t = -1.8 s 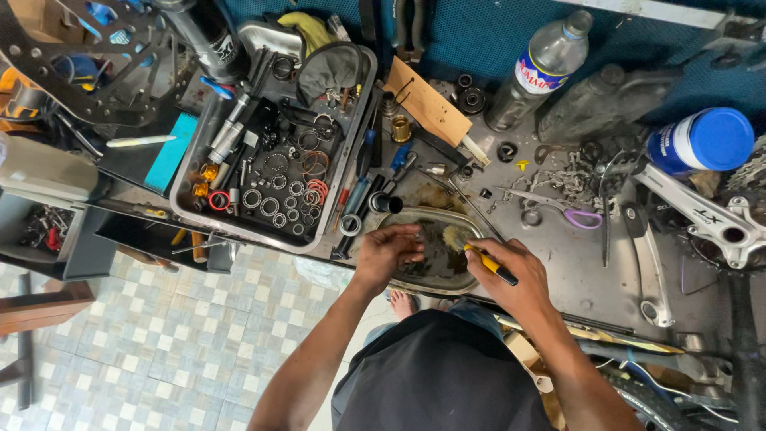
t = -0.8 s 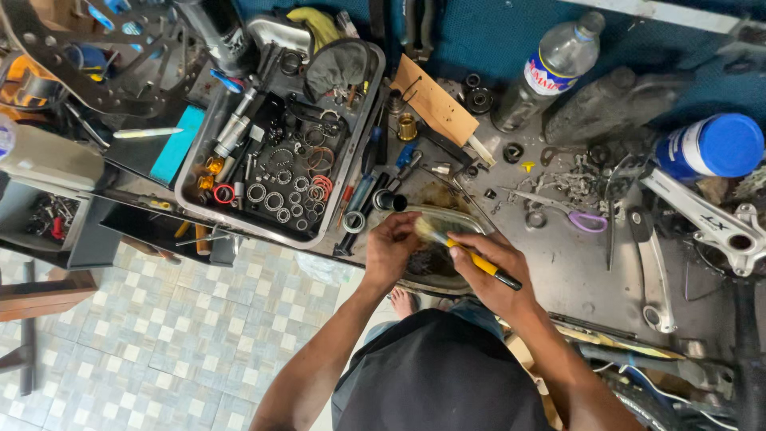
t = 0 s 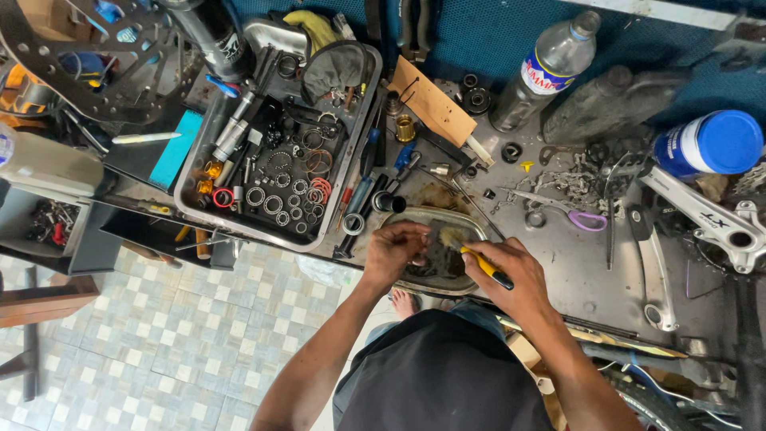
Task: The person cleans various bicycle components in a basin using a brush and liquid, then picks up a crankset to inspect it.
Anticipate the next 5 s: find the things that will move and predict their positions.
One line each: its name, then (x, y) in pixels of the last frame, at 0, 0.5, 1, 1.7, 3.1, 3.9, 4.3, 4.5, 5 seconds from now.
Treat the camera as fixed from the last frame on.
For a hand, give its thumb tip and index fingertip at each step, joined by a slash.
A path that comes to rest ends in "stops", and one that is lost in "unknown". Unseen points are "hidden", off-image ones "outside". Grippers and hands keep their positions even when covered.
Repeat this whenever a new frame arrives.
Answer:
yellow-handled brush: (476, 259) (478, 257) (480, 257) (480, 256) (499, 260) stops
left hand: (423, 240)/(428, 231) (421, 239)/(424, 229) (420, 237)/(421, 229) (418, 241)/(413, 221) (430, 257)/(427, 247) (284, 134)/(292, 129) (285, 133)/(300, 115) (282, 136)/(296, 116) (422, 251)/(427, 231)
right hand: (467, 262)/(468, 247) (468, 263)/(471, 249) (469, 262)/(474, 248) (469, 261)/(473, 245) (488, 258)/(491, 242) (486, 259)/(489, 244) stops

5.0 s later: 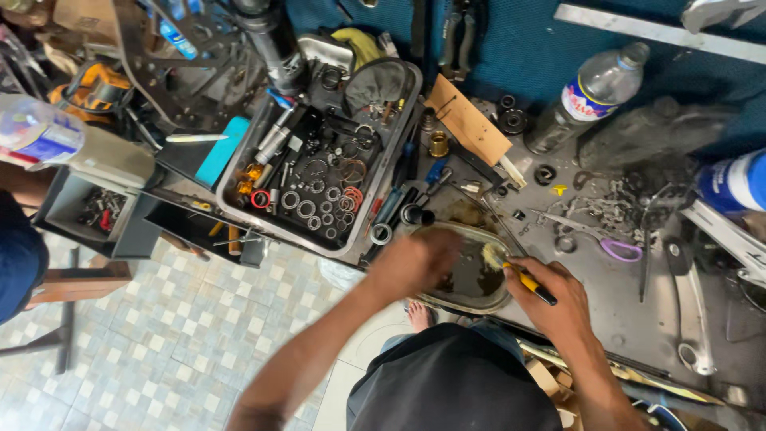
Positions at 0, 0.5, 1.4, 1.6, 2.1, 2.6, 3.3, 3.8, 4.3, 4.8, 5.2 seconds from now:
yellow-handled brush: (519, 275) (528, 271) (527, 275) (523, 274) (523, 279) (499, 280) (497, 278) (502, 284) (494, 277) (489, 275) (501, 278)
left hand: (448, 262)/(454, 242) (496, 289)/(454, 236) (465, 329)/(451, 301) (455, 314)/(451, 271) (428, 311)/(441, 291) (441, 256)/(443, 238) (442, 253)/(442, 223) (443, 255)/(449, 246) (443, 257)/(446, 229) (439, 254)/(439, 239) (439, 249)/(445, 239)
right hand: (508, 273)/(513, 259) (513, 264)/(520, 245) (511, 267)/(517, 250) (509, 270)/(513, 252) (508, 272)/(511, 255) (488, 281)/(493, 268) (485, 279)/(490, 261) (494, 288)/(496, 273) (482, 275)/(484, 259) (478, 278)/(479, 259) (492, 281)/(493, 266)

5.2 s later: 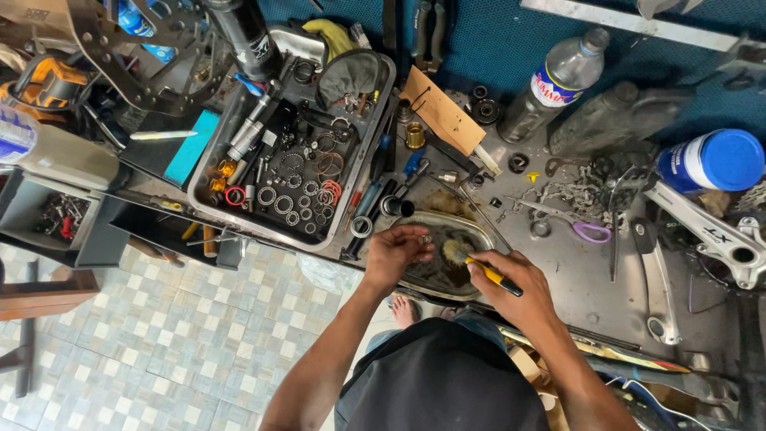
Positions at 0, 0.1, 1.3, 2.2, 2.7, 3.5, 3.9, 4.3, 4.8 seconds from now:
yellow-handled brush: (482, 268) (483, 268) (473, 256) (505, 263) (506, 260) (507, 258) (506, 257) (503, 258) (498, 261)
left hand: (420, 242)/(426, 232) (421, 243)/(427, 230) (423, 245)/(419, 227) (380, 201)/(387, 188) (291, 137)/(294, 126) (468, 281)/(426, 232) (495, 312)/(482, 261) (456, 319)/(453, 271) (425, 293)/(427, 291)
right hand: (473, 272)/(474, 256) (473, 272)/(475, 257) (464, 260)/(465, 244) (495, 263)/(498, 245) (496, 260)/(499, 244) (494, 254)/(498, 239) (494, 254)/(498, 239) (491, 255)/(495, 240) (486, 262)/(489, 247)

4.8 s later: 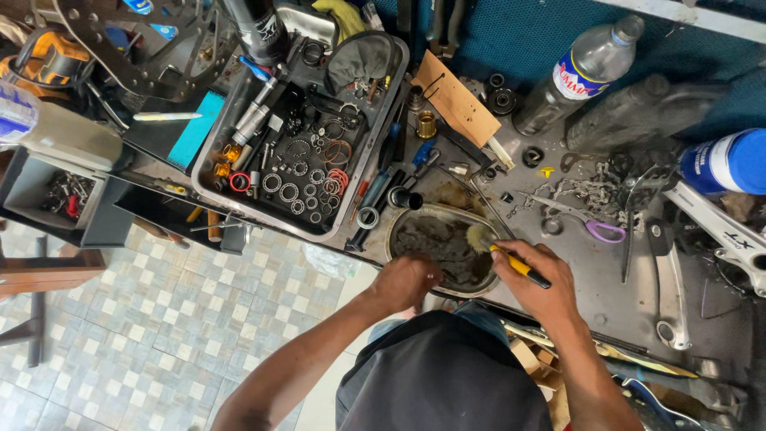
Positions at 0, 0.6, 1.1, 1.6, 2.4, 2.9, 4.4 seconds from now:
yellow-handled brush: (509, 257) (488, 259) (487, 259) (483, 261) (495, 260) (485, 256) (532, 261)
left hand: (431, 286)/(434, 283) (431, 243)/(428, 213) (426, 241)/(426, 225) (434, 241)/(437, 217) (429, 239)/(438, 228) (426, 240)/(426, 213) (333, 142)/(336, 138)
right hand: (496, 258)/(500, 242) (475, 258)/(479, 244) (477, 261)/(479, 244) (470, 264)/(469, 244) (483, 262)/(484, 243) (474, 261)/(477, 244) (519, 259)/(523, 244)

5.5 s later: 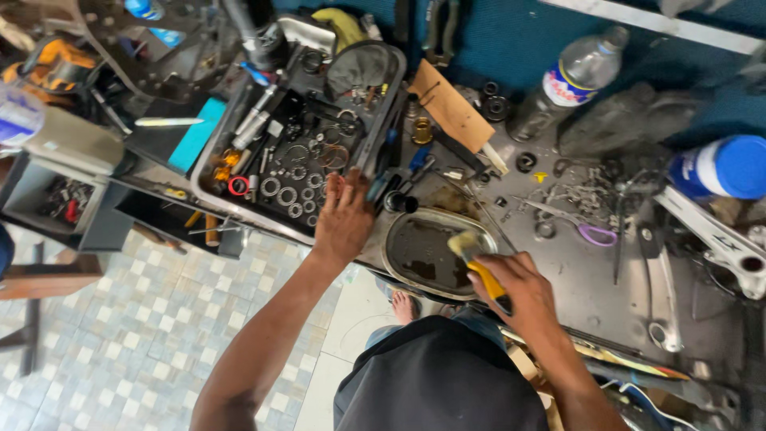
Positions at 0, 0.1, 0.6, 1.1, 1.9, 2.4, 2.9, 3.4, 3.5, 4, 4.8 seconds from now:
yellow-handled brush: (480, 271) (471, 267) (461, 264) stops
silver crankset with spindle: (723, 238) (723, 238) (723, 238) (723, 238) outside outside outside outside (704, 249) (573, 244) (533, 231)
short silver bottom bracket cup: hidden hidden (417, 224) (433, 238) (436, 240) (426, 241) (423, 234) (421, 220) (415, 217) (410, 224) (410, 230)
left hand: (363, 217)/(362, 202) (363, 216)/(362, 201) (409, 230)/(416, 207) (415, 234)/(428, 227) (423, 241)/(433, 229) (413, 240)/(423, 229) (407, 232)/(419, 223) (403, 209)/(430, 207) (397, 206)/(425, 206) (393, 205)/(418, 213) (445, 244)/(424, 215)
right hand: (474, 280)/(475, 258) (468, 274)/(469, 253) (520, 246)/(515, 226) (540, 238)/(538, 219) (721, 240)/(711, 230) (751, 227)/(726, 218) outside (685, 279)/(667, 263) (638, 276)/(608, 263) (570, 260)/(559, 230) (530, 251)/(521, 224)

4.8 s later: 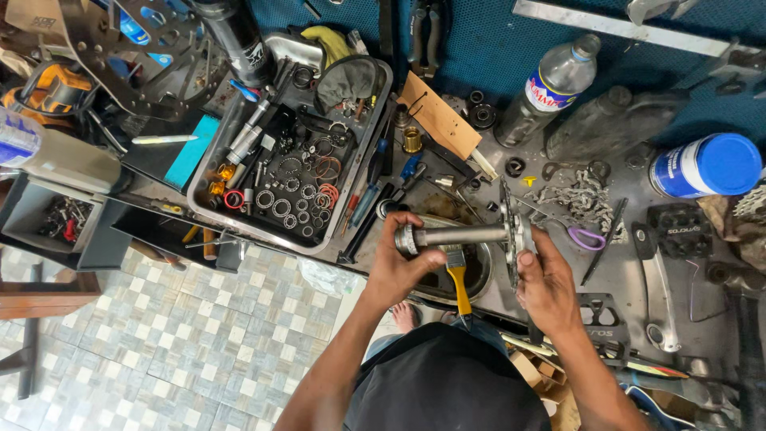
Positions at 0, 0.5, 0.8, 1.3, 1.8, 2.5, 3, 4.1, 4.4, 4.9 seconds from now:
silver crankset with spindle: (512, 242) (510, 243) (514, 245) (518, 245) (521, 242) (531, 234) (590, 233) (592, 214) (595, 214) (558, 216)
short silver bottom bracket cup: (407, 239) (411, 249) (413, 252) (417, 257) (420, 264) (428, 258) (415, 261) (424, 257) stops
bottom bracket cup with black sleeve: (391, 208) (391, 208) (391, 208) (391, 208) (391, 208) (391, 208) (391, 208) (403, 190) (416, 197) (440, 216)
left hand: (441, 253)/(420, 224) (442, 273)/(425, 238) (434, 265)/(427, 236) (433, 274)/(430, 248) (436, 280)/(439, 259) (445, 291)/(446, 260) (419, 278)/(408, 251) (405, 187)/(406, 180) (402, 199)/(403, 189) (435, 218)/(435, 202)
right hand: (524, 257)/(516, 230) (523, 259)/(513, 227) (514, 265)/(503, 238) (516, 264)/(506, 235) (523, 262)/(508, 236) (547, 254)/(516, 222) (582, 246)/(581, 232) (587, 221)/(593, 221) (592, 221)/(592, 220) (552, 232)/(556, 207)

